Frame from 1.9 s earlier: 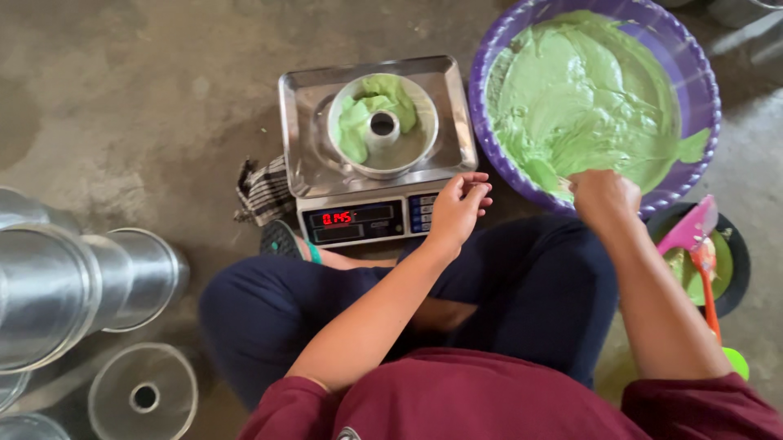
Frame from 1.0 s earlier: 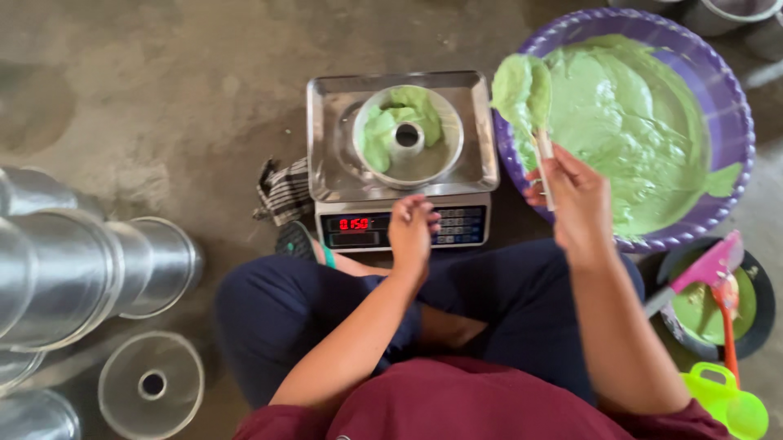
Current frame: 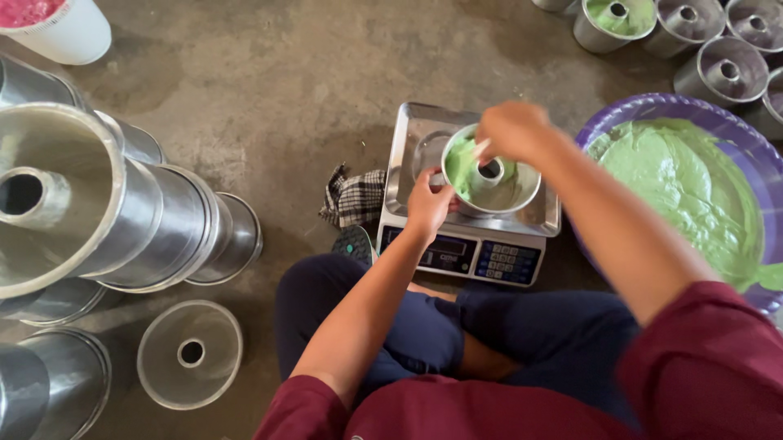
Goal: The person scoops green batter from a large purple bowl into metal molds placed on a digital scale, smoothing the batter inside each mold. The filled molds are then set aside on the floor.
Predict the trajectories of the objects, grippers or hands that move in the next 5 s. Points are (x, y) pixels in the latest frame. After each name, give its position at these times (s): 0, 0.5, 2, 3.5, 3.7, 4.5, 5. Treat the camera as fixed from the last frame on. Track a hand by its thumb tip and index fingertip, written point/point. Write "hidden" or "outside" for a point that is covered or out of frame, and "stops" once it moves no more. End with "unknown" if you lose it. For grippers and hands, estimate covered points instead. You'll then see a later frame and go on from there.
batter-coated white spatula: (472, 156) (498, 131) (478, 133) (475, 180) (483, 180) (491, 124) (468, 91)
metal ring cake mold: (491, 170) (482, 174) (462, 162) (471, 169) (471, 169) (482, 157) (350, 103)
left hand: (450, 187)/(444, 170) (449, 201)/(441, 190) (419, 173)/(411, 168) (410, 198)/(411, 189) (410, 200)/(410, 191) (432, 158)/(414, 160) (327, 142)/(327, 144)
right hand: (485, 163)/(484, 147) (510, 116)/(531, 96) (503, 127)/(505, 130) (507, 220)/(499, 218) (515, 219)/(505, 218) (505, 174)/(499, 173) (482, 135)/(475, 135)

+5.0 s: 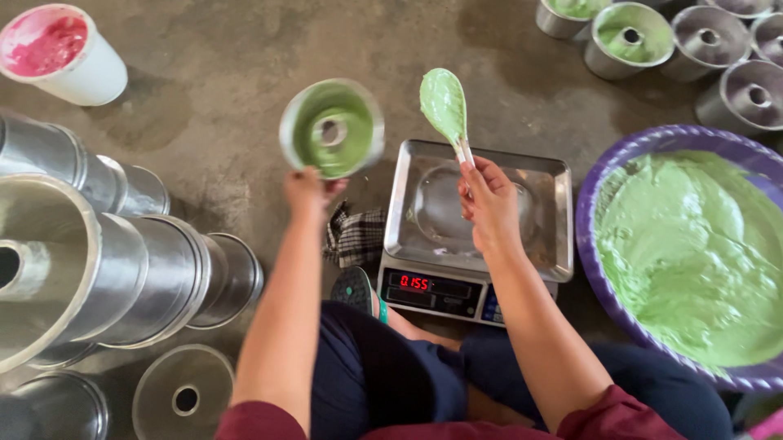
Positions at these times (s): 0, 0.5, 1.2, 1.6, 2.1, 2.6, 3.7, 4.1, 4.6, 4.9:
batter-coated white spatula: (449, 117) (463, 119) (330, 203) (151, 175) (298, 172) (623, 202) (637, 285) (670, 194) (699, 224) (677, 228)
metal ring cake mold: (332, 130) (494, 15) stops
metal ring cake mold: (22, 269) (22, 269) (22, 269) (58, 241) (167, 231) (498, 242) (508, 231) (536, 239) (629, 274) (630, 283)
left hand: (312, 169)/(313, 171) (434, 115)/(409, 89) (322, 267)/(312, 251) outside (35, 307)/(64, 250) (442, 258)/(440, 229) (459, 243)/(464, 234) (498, 250)/(493, 239) (575, 267)/(569, 263) (576, 274)/(568, 262)
right hand: (467, 163)/(460, 162) (473, 165)/(468, 161) (361, 261)/(356, 254) (161, 194)/(164, 206) (311, 188)/(283, 207) (601, 257)/(579, 269) (656, 297)/(657, 290) (674, 231)/(663, 226) outside outside

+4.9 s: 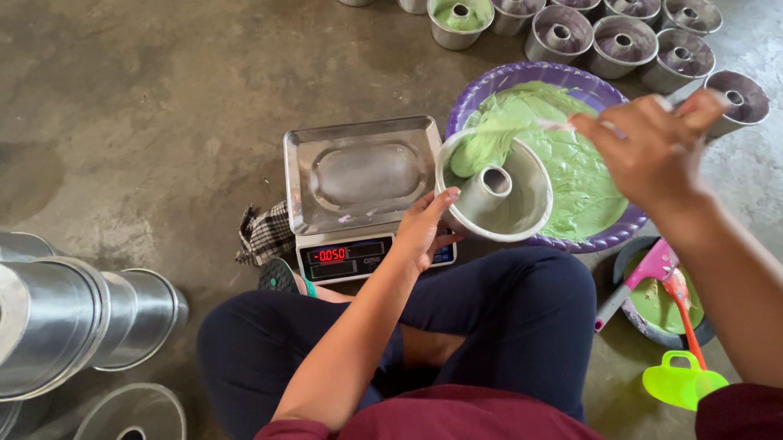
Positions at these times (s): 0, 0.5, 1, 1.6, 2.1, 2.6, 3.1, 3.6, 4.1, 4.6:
batter-coated white spatula: (508, 131) (574, 134) (539, 215) (506, 125) (466, 140) (412, 99) (426, 140) (611, 159) (573, 216) (442, 156)
metal ring cake mold: (493, 186) (473, 186) (433, 169) (474, 177) (444, 171) (366, 176) (371, 168) stops
left hand: (454, 190)/(456, 190) (428, 200)/(438, 203) (393, 195)/(400, 196) (449, 199)/(445, 202) (414, 197)/(419, 200) (343, 209)/(345, 205) (318, 199)/(317, 188) (498, 197)/(499, 189) (494, 206)/(496, 200) (343, 192)/(333, 189)
right hand: (598, 123)/(582, 127) (603, 161)/(594, 157) (554, 215)/(552, 212) (557, 138)/(560, 136) (511, 148)/(511, 145) (428, 136)/(414, 137) (445, 175)/(431, 170) (622, 215)/(619, 192) (608, 253)/(590, 236) (479, 187)/(467, 173)

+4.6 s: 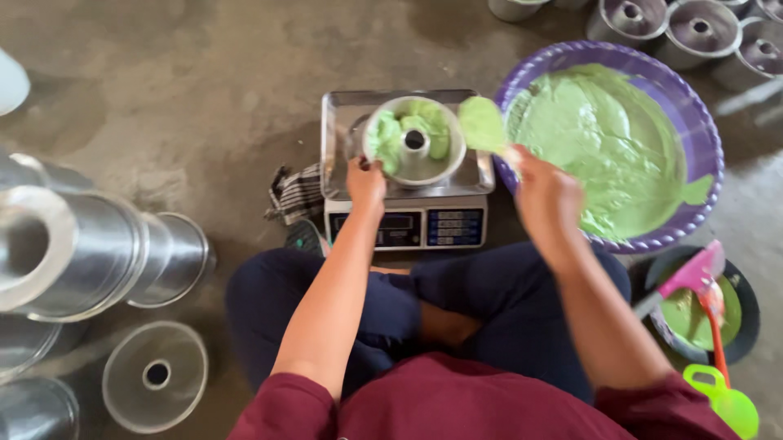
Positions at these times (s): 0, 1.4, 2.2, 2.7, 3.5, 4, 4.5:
batter-coated white spatula: (489, 131) (617, 210) (446, 147) (404, 126) (388, 119) (371, 130) (367, 125)
left hand: (378, 159)/(367, 155) (544, 206)/(544, 191) (382, 177)/(379, 171) (393, 165)/(385, 153) (377, 136)/(382, 131) (369, 141)/(372, 136) (355, 144)/(351, 140)
right hand: (524, 167)/(513, 151) (643, 260)/(635, 236) (485, 138)/(479, 135) (412, 122)/(418, 119) (391, 110)/(402, 87) (380, 125)/(382, 105) (380, 115)/(381, 107)

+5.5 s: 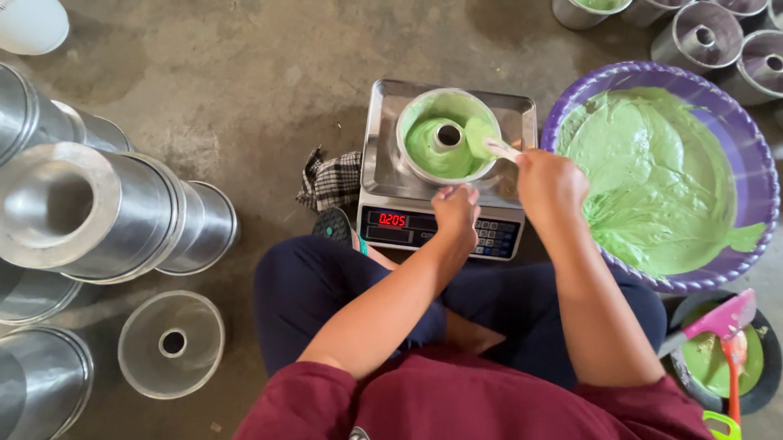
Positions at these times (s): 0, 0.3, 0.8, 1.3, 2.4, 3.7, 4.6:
batter-coated white spatula: (488, 141) (632, 81) (662, 147) (761, 210) (551, 14) (306, 126) (383, 100)
metal ring cake mold: (448, 136) (448, 136) (448, 136) (448, 136) (396, 41) outside outside
metal ring cake mold: (67, 207) (67, 207) (67, 207) (67, 207) (67, 207) (67, 207) (248, 167)
left hand: (468, 187)/(452, 186) (491, 245)/(495, 235) (503, 267)/(507, 256) (549, 259)/(550, 250) (370, 61)/(379, 66) (210, 231)/(181, 225) (188, 202)/(144, 177)
right hand: (523, 156)/(524, 164) (690, 154)/(679, 151) (657, 210)/(658, 191) (749, 291)/(753, 258) (538, 67)/(539, 40) (331, 179)/(324, 192) (382, 130)/(359, 130)

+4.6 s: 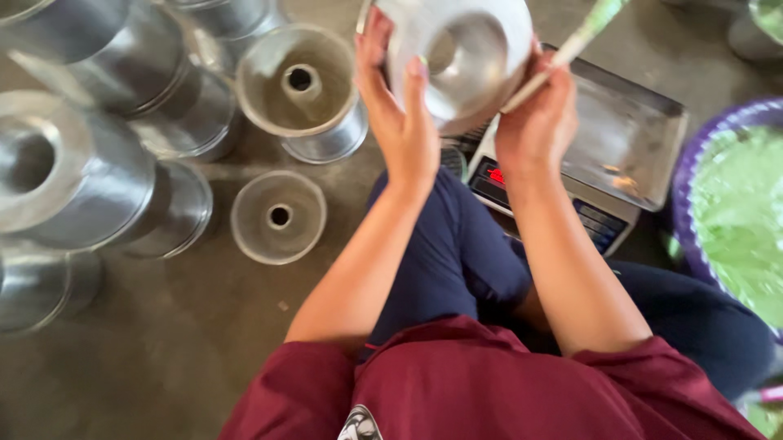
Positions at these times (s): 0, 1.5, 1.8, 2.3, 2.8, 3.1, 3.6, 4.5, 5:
batter-coated white spatula: (575, 43) (766, 249) (705, 259) (704, 271) outside outside outside (694, 271) outside
metal ring cake mold: (458, 55) (576, 140) (623, 169) (621, 163) (683, 203) (743, 226) (742, 227) (655, 168) (708, 201)
left hand: (415, 62)/(386, 32) (533, 129)/(535, 136) (582, 161)/(572, 167) (583, 159)/(567, 155) (652, 193)/(615, 182) (710, 204)/(679, 208) (713, 216)/(660, 188) (614, 175)/(590, 164) (666, 206)/(643, 208)
right hand: (558, 72)/(538, 66) outside/(782, 274) (757, 280)/(731, 272) (732, 292)/(734, 293) outside outside outside (707, 282)/(711, 288) outside

